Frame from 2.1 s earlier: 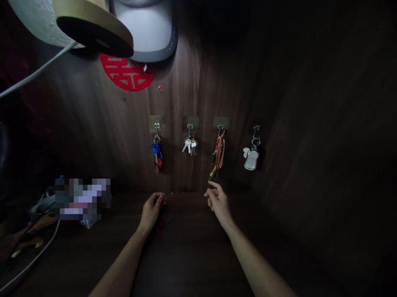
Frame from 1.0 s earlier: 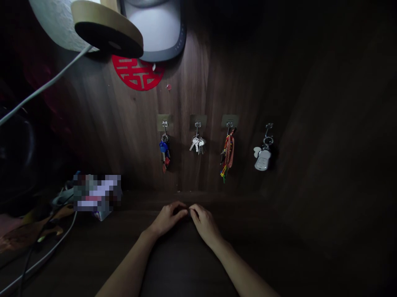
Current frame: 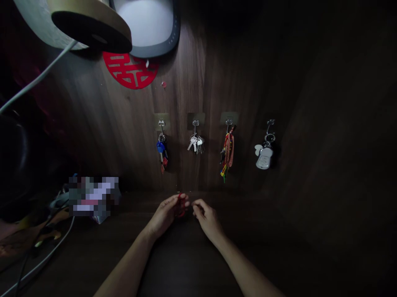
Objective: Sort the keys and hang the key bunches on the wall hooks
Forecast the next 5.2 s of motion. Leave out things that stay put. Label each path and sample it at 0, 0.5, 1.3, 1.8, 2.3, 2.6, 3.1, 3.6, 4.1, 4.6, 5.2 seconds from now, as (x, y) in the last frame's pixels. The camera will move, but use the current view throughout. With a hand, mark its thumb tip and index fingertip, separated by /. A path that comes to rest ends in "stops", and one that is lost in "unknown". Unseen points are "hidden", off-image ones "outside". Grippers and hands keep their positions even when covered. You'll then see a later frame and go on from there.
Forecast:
keys on red cord: (182, 206) (189, 207) (191, 207) (190, 217) (188, 217) (190, 215) (195, 208) (221, 191) (239, 149) (231, 149) (226, 151)
left hand: (179, 198)/(185, 197) (191, 212)/(192, 199) (189, 207)/(189, 211) (187, 207)/(194, 207) (190, 212)/(194, 207) (191, 214)/(196, 206) (190, 210)/(193, 202) (192, 215)/(194, 207) stops
right hand: (194, 206)/(191, 207) (193, 206)/(191, 207) (197, 201)/(196, 204) (203, 196)/(203, 200) (200, 199)/(199, 202) (202, 200)/(198, 195) (201, 201)/(201, 205) (225, 183)/(221, 181) (239, 138)/(237, 137) (227, 134)/(230, 136) (223, 174)/(223, 166)

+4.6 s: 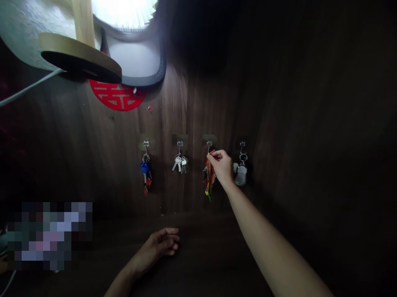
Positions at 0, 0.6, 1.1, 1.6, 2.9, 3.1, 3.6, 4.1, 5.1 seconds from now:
blue-headed key bunch: (145, 168) (145, 168) (145, 168) (145, 168) (145, 168) (145, 168) (147, 167) (141, 163) (131, 241)
left hand: (176, 241)/(178, 232) (176, 241)/(178, 233) (178, 241)/(178, 246) (178, 246)/(172, 265) (74, 209)/(93, 185) (114, 187)/(115, 171) (150, 165)/(146, 165) (150, 163)/(148, 166) (127, 241)/(138, 227)
right hand: (208, 155)/(211, 157) (207, 194)/(206, 185) (196, 255)/(189, 259) (192, 253)/(188, 258) (170, 201)/(175, 182) (160, 187)/(162, 175) (146, 180)/(142, 167) (153, 149)/(144, 144) (185, 157)/(184, 152)

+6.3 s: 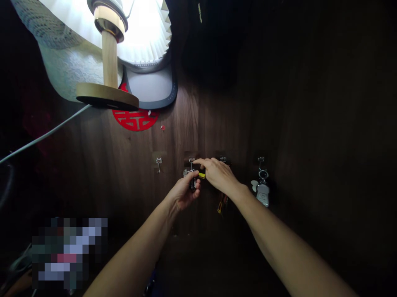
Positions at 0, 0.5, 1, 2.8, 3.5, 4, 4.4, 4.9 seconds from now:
silver key bunch: (192, 177) (191, 173) (175, 264) hidden hidden hidden hidden outside
keys with orange strap and colorful cords: (222, 200) (222, 200) (222, 200) hidden hidden hidden hidden (193, 261)
car key with pale gray pendant: (262, 191) (262, 191) (262, 191) (266, 191) (262, 196) (265, 196) (269, 189) (225, 271)
left hand: (197, 172)/(199, 179) (198, 168)/(200, 173) (181, 274)/(180, 266) unknown
right hand: (203, 169)/(192, 163) (201, 168)/(193, 165) (242, 175)/(235, 165) (286, 186)/(275, 177) (287, 191)/(274, 189) (283, 169)/(269, 162) (279, 156)/(266, 166) (278, 197)/(263, 191)

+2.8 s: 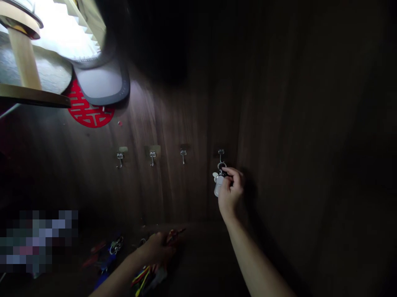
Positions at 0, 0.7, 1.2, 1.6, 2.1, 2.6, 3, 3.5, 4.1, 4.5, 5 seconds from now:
blue-headed key bunch: (105, 268) (105, 268) (105, 268) (105, 268) (105, 268) (105, 268) (105, 268) (105, 268) (104, 267) (80, 279) (80, 279)
car key with pale gray pendant: (220, 181) (220, 186) (220, 186) (220, 180) (178, 254) (169, 264) stops
right hand: (228, 176)/(221, 167) (233, 181)/(226, 179) (231, 160)/(222, 153) (224, 147)/(220, 158) (215, 186)/(209, 181) (158, 210)/(154, 228) (154, 214)/(137, 245) (116, 233)/(119, 236) (103, 265)/(93, 264) (113, 264)/(107, 268) (117, 256)/(113, 261)

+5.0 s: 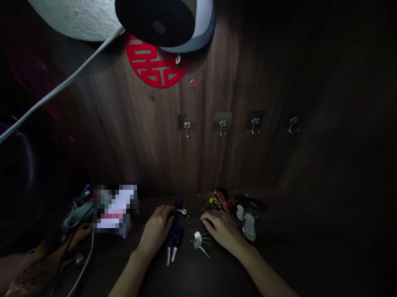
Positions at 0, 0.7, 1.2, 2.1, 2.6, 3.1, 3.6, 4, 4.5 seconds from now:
key ring with red square charm: hidden (182, 215) (181, 218) (187, 160) (186, 155) (184, 156) stops
small keys with blue fob and red tag: (182, 209) (182, 209) (182, 209) (182, 209) (182, 209) (182, 209) (178, 211) (179, 214) (165, 215)
left hand: (171, 217)/(175, 210) (177, 211)/(177, 221) (177, 213)/(181, 225) (172, 210)/(174, 212) (171, 206)/(172, 208) (162, 201)/(164, 202) (165, 209)/(168, 200) (163, 215)/(168, 208) (162, 214)/(166, 210)
right hand: (205, 220)/(202, 224) (196, 217)/(191, 219) (186, 211)/(188, 216) (192, 144)/(193, 147) (189, 139)/(190, 142) (192, 158)/(191, 159) (188, 217)/(180, 210) (198, 215)/(194, 216) (188, 228)/(182, 226)

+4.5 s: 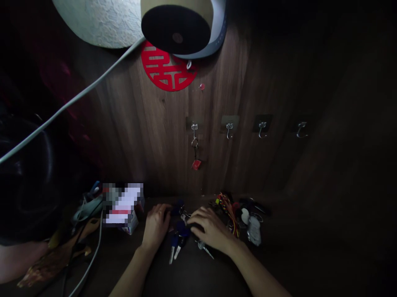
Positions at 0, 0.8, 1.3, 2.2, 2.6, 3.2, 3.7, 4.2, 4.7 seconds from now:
blue-headed key bunch: (179, 236) (189, 220) (186, 215) (192, 222) (189, 221) (191, 219) (194, 217) (197, 179) (196, 151)
left hand: (167, 213)/(171, 210) (185, 216)/(191, 219) (183, 210)/(182, 216) (173, 207)/(175, 206) (162, 202)/(157, 208) (175, 204)/(175, 205) (193, 217)/(196, 212) (180, 209)/(182, 209) (174, 203)/(176, 204)
right hand: (193, 228)/(187, 225) (192, 215)/(191, 217) (194, 211)/(194, 211) (191, 213)/(193, 218) (193, 212)/(195, 217) (195, 212)/(195, 216) (199, 204)/(198, 208) (202, 168)/(202, 171) (201, 137)/(201, 140)

